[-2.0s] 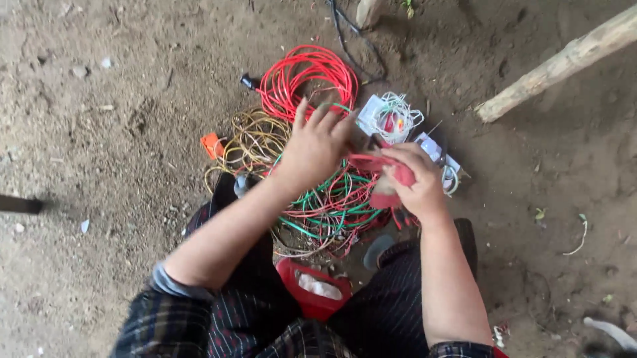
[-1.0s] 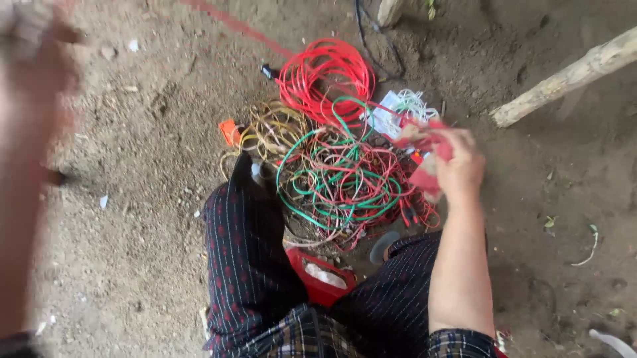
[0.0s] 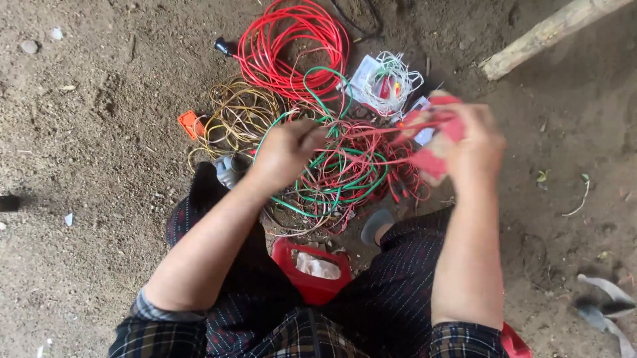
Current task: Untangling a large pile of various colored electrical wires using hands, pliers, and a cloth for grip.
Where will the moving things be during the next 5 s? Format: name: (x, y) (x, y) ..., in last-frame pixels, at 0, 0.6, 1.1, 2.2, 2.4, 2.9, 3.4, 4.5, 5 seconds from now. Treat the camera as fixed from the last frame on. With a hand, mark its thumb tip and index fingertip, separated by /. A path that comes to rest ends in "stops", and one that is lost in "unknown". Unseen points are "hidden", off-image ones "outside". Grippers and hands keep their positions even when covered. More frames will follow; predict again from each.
red and beige cloth: (434, 134) (373, 140) (444, 132) (435, 136) (405, 140) (399, 139) (362, 152) (511, 141) (538, 151)
flat pinkish-red wire: (353, 149) (344, 149) (334, 119) (332, 115) (343, 135) (347, 135) (337, 147) (238, 102) (163, 88)
left hand: (324, 134)/(323, 138) (338, 146)/(340, 162) (281, 130)/(294, 125) (308, 131)/(304, 144) (319, 145)/(321, 147) (326, 150)/(332, 159) (332, 151)/(329, 152) (190, 102)/(192, 120) (102, 80)/(115, 94)
right hand: (442, 138)/(444, 112) (370, 142)/(363, 136) (457, 134)/(454, 116) (430, 140)/(457, 101) (388, 140)/(404, 103) (401, 129)/(406, 123) (365, 144)/(369, 146) (539, 147)/(545, 128) (559, 158)/(581, 154)

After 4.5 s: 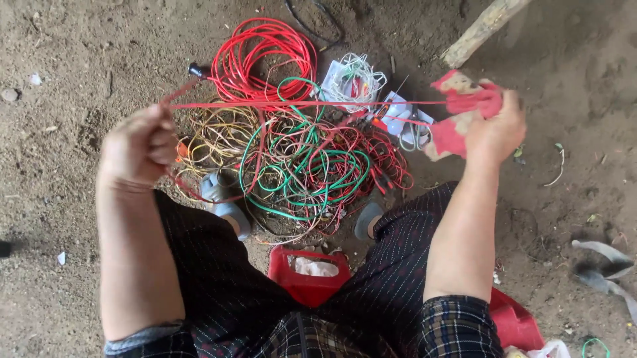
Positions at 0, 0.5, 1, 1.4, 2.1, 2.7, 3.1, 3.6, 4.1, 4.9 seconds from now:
red and beige cloth: (463, 112) (492, 120) (386, 116) (327, 133) (394, 114) (425, 121) (412, 145) (393, 138) (325, 165) (390, 159)
flat pinkish-red wire: (204, 105) (133, 102) (202, 148) (254, 115) (230, 121) (133, 115) (153, 118) (236, 125) (292, 126) (200, 131)
left hand: (159, 110)/(162, 125) (77, 105)/(90, 114) (154, 89)/(144, 108) (304, 138)/(299, 128) (230, 103)/(225, 95) (105, 94)/(106, 100) (117, 89)/(138, 95) (239, 107)/(241, 94) (327, 140)/(330, 137) (175, 90)/(159, 107)
right hand: (488, 114)/(488, 95) (512, 123)/(528, 115) (398, 130)/(386, 106) (323, 135)/(321, 126) (407, 116)/(406, 100) (443, 115)/(445, 108) (421, 136)/(425, 119) (397, 136)/(404, 108) (311, 164)/(317, 139) (390, 133)/(395, 138)

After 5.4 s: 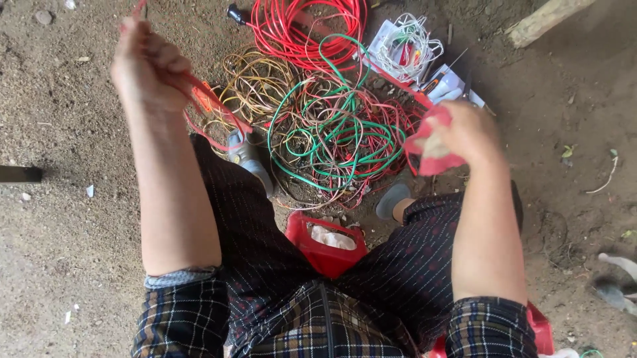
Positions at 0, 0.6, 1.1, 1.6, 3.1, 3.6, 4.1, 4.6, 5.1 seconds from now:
red and beige cloth: (432, 144) (383, 175) (450, 124) (377, 112) (498, 83) (450, 129) (403, 146) (409, 135) (400, 132)
flat pinkish-red wire: (194, 87) (347, 86) (322, 63) (352, 92) (242, 62) (267, 70) (301, 53) (313, 57) (315, 72)
left hand: (139, 15)/(144, 31) (363, 125)/(363, 117) (340, 80)/(331, 87) (362, 100)/(361, 109) (203, 3)/(200, 37) (216, 6)/(225, 34) (376, 77)/(381, 76) (356, 106)/(347, 103) (345, 86)/(343, 91)
right hand: (433, 112)/(430, 123) (368, 154)/(373, 153) (453, 109)/(459, 90) (377, 118)/(383, 78) (534, 60)/(545, 61) (457, 104)/(465, 107) (396, 121)/(400, 111) (403, 123)/(405, 106) (401, 113)/(400, 90)

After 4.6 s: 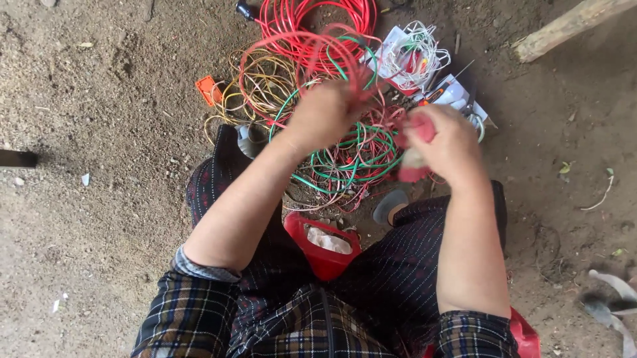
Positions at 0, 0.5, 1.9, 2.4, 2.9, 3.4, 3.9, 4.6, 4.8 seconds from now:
red and beige cloth: (415, 144) (407, 141) (349, 165) (355, 175) (449, 140) (511, 149) (514, 114) (416, 134) (409, 141)
flat pinkish-red wire: (323, 60) (326, 76) (276, 45) (277, 64) (352, 171) (302, 76) (333, 97) (369, 112) (374, 117)
left hand: (364, 112)/(355, 109) (356, 92)/(353, 97) (278, 58)/(277, 66) (327, 89)/(306, 97) (343, 177)/(350, 173) (316, 92)/(311, 110) (332, 100)/(311, 104) (362, 100)/(364, 111) (374, 112)/(367, 126)
right hand: (411, 132)/(414, 115) (409, 122)/(410, 99) (336, 124)/(344, 126) (349, 155)/(349, 152) (478, 97)/(478, 90) (566, 119)/(558, 111) (583, 98)/(574, 83) (428, 117)/(416, 103) (410, 120)/(402, 106)

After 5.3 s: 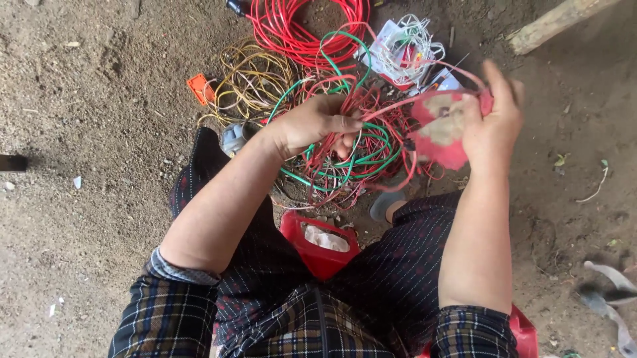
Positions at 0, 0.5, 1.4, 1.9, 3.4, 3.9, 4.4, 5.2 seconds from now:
red and beige cloth: (446, 127) (478, 73) (377, 135) (464, 105) (341, 201) (390, 206) (434, 160) (410, 197)
flat pinkish-red wire: (370, 117) (340, 99) (348, 131) (372, 114) (441, 56) outside (225, 47) (367, 140)
left hand: (361, 127)/(353, 129) (362, 112)/(349, 115) (359, 120)/(360, 131) (370, 115)/(371, 109) unknown
right hand: (477, 98)/(488, 64) (564, 96)/(522, 65) (366, 118)/(375, 123) (459, 79)/(449, 95) (321, 188)/(320, 127) (377, 197)/(379, 190) (471, 145)/(472, 104) (418, 167)/(417, 142)

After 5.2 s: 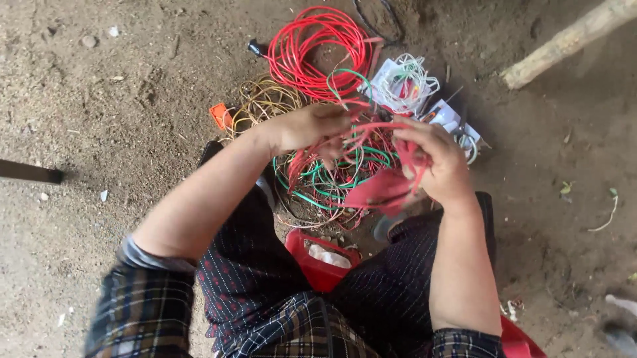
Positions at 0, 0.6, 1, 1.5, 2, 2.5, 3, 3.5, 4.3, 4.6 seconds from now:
red and beige cloth: (390, 181) (384, 165) (353, 162) (419, 117) (486, 168) (462, 149) (573, 227) (475, 226) (486, 75) (512, 118)
flat pinkish-red wire: (353, 134) (329, 147) (300, 142) (247, 49) (178, 39) (294, 105) (158, 71) outside (342, 235) (309, 194)
left hand: (351, 123)/(353, 130) (323, 162)/(329, 153) (285, 143)/(290, 133) (206, 43)/(204, 48) (133, 7)/(125, 22) (255, 126)/(276, 126) (144, 38)/(163, 36) outside (382, 274)/(380, 259) (305, 198)/(312, 187)
right hand: (396, 155)/(393, 133) (380, 152)/(375, 113) (342, 148)/(349, 145) (433, 93)/(444, 83) (482, 132)/(500, 128) (523, 95)/(508, 127) (634, 191)/(636, 190) (476, 210)/(474, 187) outside (576, 50)/(582, 46)

